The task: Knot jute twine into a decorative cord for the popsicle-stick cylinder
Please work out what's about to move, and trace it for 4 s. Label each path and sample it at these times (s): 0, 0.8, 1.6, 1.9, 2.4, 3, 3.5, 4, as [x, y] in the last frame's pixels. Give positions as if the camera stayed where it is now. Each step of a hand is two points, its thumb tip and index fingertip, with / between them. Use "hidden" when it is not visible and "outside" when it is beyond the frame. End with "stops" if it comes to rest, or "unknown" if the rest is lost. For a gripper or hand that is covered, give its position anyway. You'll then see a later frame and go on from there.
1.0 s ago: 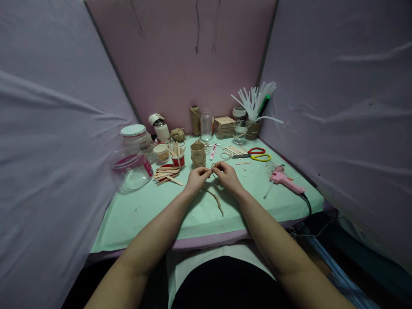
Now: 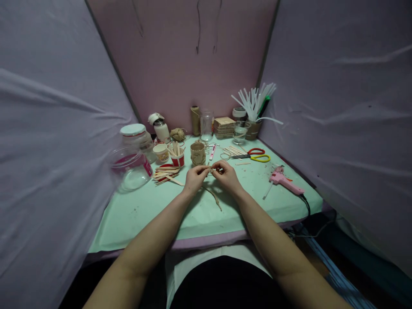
right hand: [212, 170]/[212, 170] [217, 163]/[218, 168] [214, 170]/[209, 169] [213, 167]/[213, 169] stops

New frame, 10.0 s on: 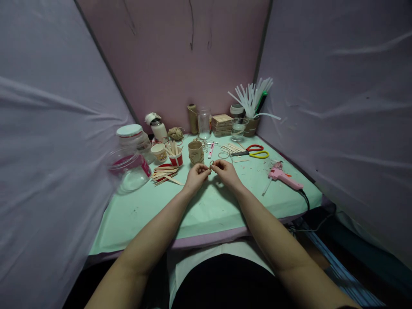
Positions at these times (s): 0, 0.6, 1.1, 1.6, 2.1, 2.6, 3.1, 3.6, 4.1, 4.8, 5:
left hand: [212, 169]/[208, 169] [212, 169]/[210, 174] [213, 169]/[212, 174] [209, 167]/[210, 169] [214, 172]/[217, 173] [211, 169]/[213, 172] stops

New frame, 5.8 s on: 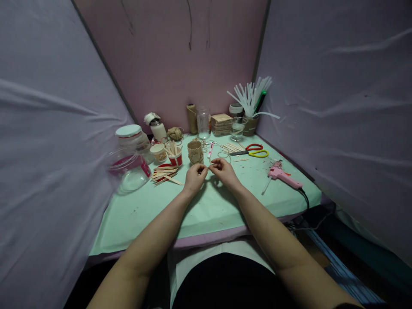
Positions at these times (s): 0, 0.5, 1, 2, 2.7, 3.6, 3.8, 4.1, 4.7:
right hand: [210, 167]/[212, 163] [210, 166]/[212, 166] [211, 167]/[210, 168] [211, 165]/[210, 169] [209, 167]/[209, 169] [211, 165]/[212, 168] [212, 165]/[212, 167] [210, 165]/[211, 167] [208, 169]/[210, 172]

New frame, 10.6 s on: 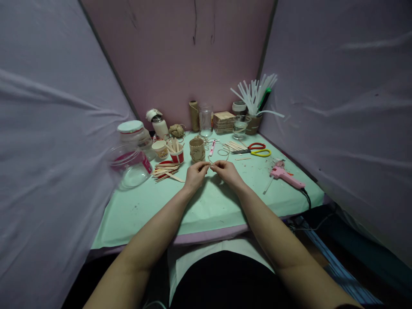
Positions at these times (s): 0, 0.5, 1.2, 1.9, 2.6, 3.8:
left hand: [209, 166]/[211, 164] [208, 166]/[210, 166] [208, 166]/[210, 169] [213, 167]/[215, 168] [217, 170]/[218, 173] [212, 168]/[214, 169]
right hand: [210, 166]/[211, 168] [211, 165]/[212, 169] [212, 167]/[215, 172] [216, 158]/[212, 167] [216, 161]/[216, 165] [215, 163]/[214, 167]

